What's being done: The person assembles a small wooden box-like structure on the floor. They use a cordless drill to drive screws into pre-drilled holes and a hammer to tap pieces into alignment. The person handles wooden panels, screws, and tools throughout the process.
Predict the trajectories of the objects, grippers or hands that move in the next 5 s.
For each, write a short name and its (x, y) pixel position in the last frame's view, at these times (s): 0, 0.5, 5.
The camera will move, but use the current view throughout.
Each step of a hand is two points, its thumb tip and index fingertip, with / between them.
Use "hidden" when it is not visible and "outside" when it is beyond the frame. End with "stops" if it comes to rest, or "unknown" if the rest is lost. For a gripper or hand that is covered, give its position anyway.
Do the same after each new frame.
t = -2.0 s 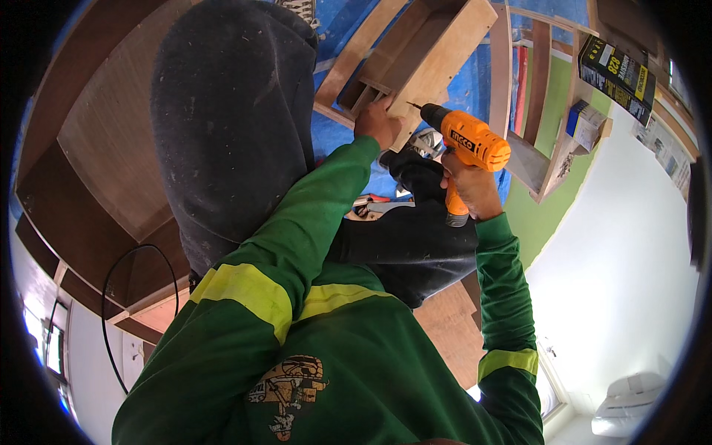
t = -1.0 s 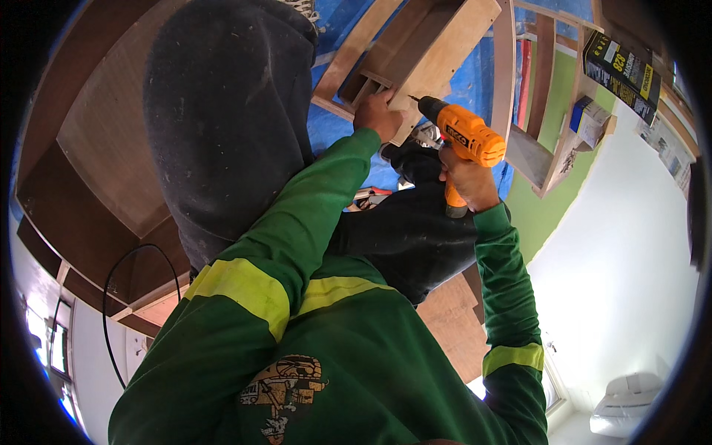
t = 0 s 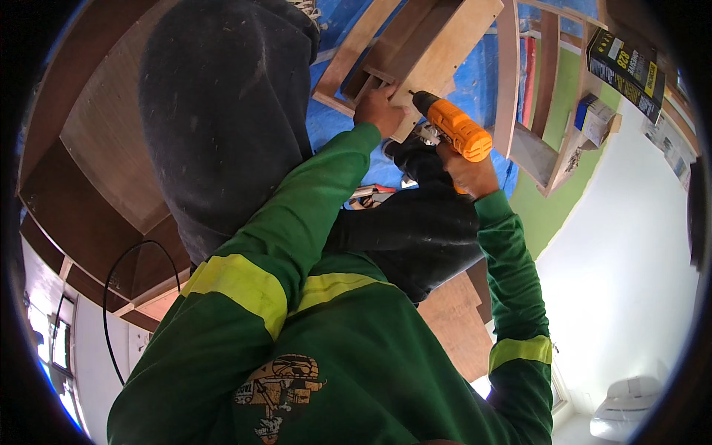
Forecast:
orange cordless drill: (456, 128) (455, 113) (531, 233)
left hand: (407, 111)/(398, 83) (399, 94)/(396, 74) unknown
right hand: (440, 147)/(439, 128) (451, 134)/(453, 114) (546, 230)/(544, 224)

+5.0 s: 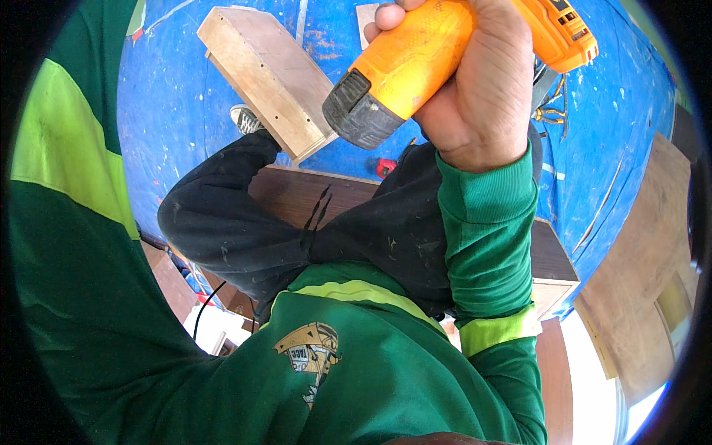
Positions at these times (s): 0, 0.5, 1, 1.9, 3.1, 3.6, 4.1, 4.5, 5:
orange cordless drill: (467, 28) (475, 29) outside (366, 81) (366, 88) (337, 88) (327, 102) (312, 104) (309, 110)
small black screw: hidden hidden hidden hidden (317, 104) (313, 83) (325, 86) stops
right hand: outside outside outside (352, 107)/(356, 92) (359, 124)/(359, 109) (343, 134)/(346, 110) (334, 147)/(340, 125) (322, 147)/(326, 124) (318, 151)/(323, 129)

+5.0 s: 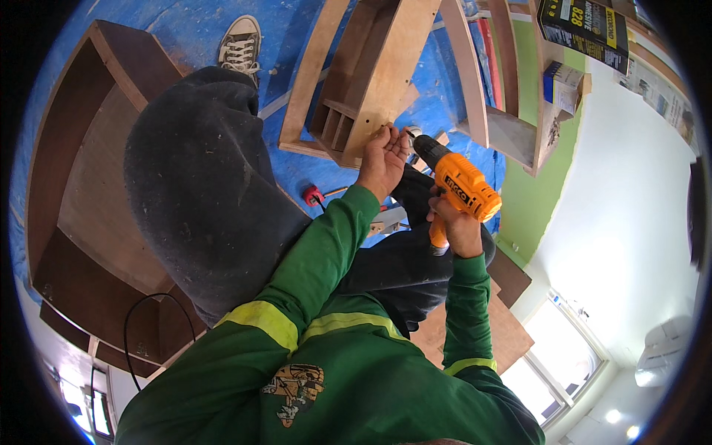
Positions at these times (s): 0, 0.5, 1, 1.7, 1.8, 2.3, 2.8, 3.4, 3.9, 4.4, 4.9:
orange cordless drill: (462, 186) (460, 183) (453, 172) (444, 169) (445, 165) (448, 158) (449, 161) (444, 159) (440, 155) (428, 157) (502, 166)
left hand: (384, 126)/(391, 125) (384, 126)/(390, 124) (383, 125)/(390, 123) (382, 123)/(392, 124) (382, 125)/(392, 125) (396, 150)/(407, 159) (397, 152)/(405, 164) (397, 155)/(404, 166) (397, 157)/(404, 168) (394, 156)/(401, 167) (336, 71)/(338, 69)
right hand: (434, 202)/(435, 188) (431, 200)/(433, 188) (427, 195)/(428, 179) (425, 190)/(424, 178) (426, 188)/(424, 177) (426, 180)/(426, 174) (424, 183)/(423, 177) (422, 180)/(421, 176) (421, 176)/(420, 173) (424, 173)/(424, 153) (478, 167)/(480, 152)

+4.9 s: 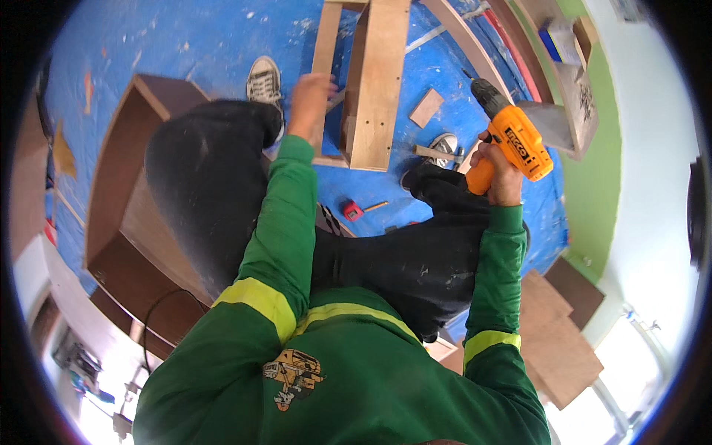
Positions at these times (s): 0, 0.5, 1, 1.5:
orange cordless drill: (514, 141) (537, 156) (563, 179) (561, 178)
wooden toolbox with handle: (367, 83) (353, 82) (387, 71) (374, 85)
left hand: (331, 88)/(336, 87) (321, 87)/(324, 90) (387, 89)/(383, 70) (350, 69)/(343, 56)
right hand: (485, 147)/(486, 132) (519, 149)/(513, 140) (552, 165)/(547, 153) (550, 166)/(543, 154)

